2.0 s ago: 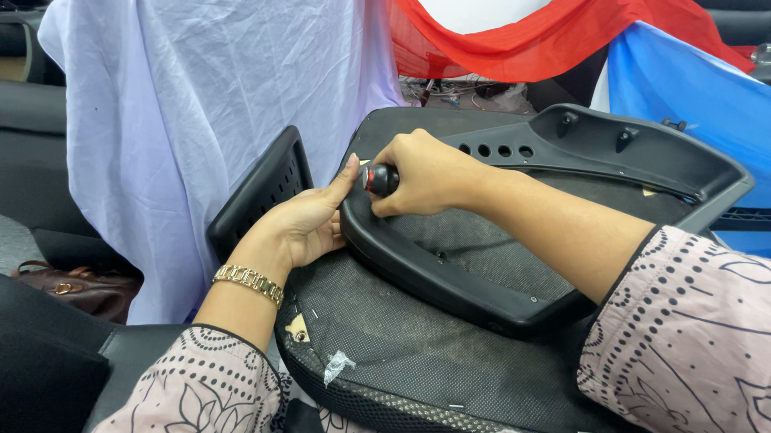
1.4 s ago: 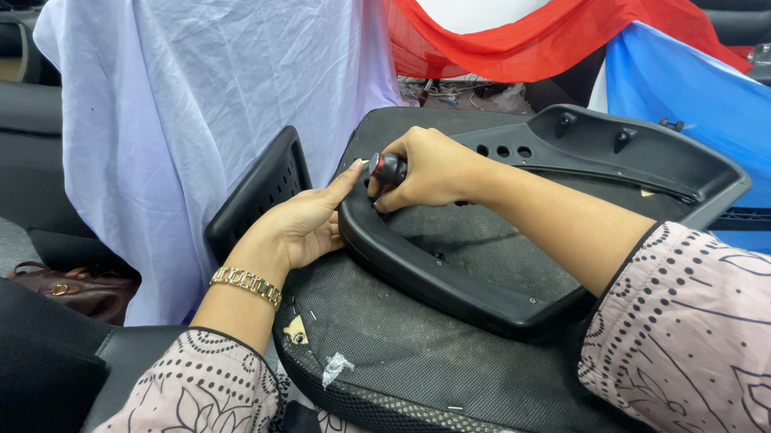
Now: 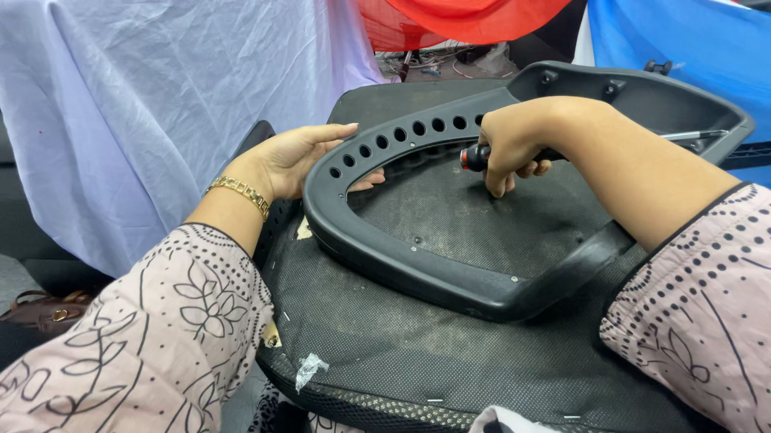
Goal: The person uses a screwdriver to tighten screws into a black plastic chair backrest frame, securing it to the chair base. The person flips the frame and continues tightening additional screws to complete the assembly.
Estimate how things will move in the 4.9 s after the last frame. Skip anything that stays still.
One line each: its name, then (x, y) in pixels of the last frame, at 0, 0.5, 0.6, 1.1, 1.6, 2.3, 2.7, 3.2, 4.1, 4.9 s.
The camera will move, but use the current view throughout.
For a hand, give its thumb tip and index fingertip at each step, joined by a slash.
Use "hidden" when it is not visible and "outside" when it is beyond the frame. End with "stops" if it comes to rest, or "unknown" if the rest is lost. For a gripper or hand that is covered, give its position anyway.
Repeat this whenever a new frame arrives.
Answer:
red and black screwdriver: (542, 152) (477, 105) (476, 77) outside (506, 25) (483, 39) (486, 40) (490, 35) (473, 44) (471, 47)
left hand: (353, 122)/(374, 152) (391, 115)/(393, 145) (392, 115)/(390, 146) (418, 174)/(379, 143) (417, 160)/(386, 120) (416, 163)/(388, 136) (421, 163)/(390, 140) (421, 163)/(390, 147) stops
right hand: (504, 193)/(515, 187) (486, 133)/(500, 121) (477, 105)/(501, 94) outside outside outside outside outside (463, 19)/outside (464, 18)/outside

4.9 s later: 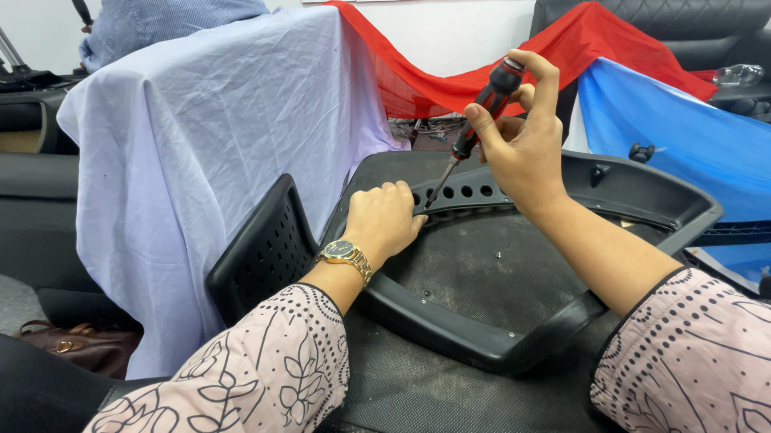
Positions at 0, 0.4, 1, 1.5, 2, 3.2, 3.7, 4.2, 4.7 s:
right hand: (470, 108)/(516, 60) (486, 107)/(528, 63) (482, 112)/(522, 63) (464, 121)/(494, 55) (457, 116)/(488, 59) (463, 111)/(493, 67) (466, 108)/(493, 65) (480, 104)/(501, 65) (484, 102)/(502, 63)

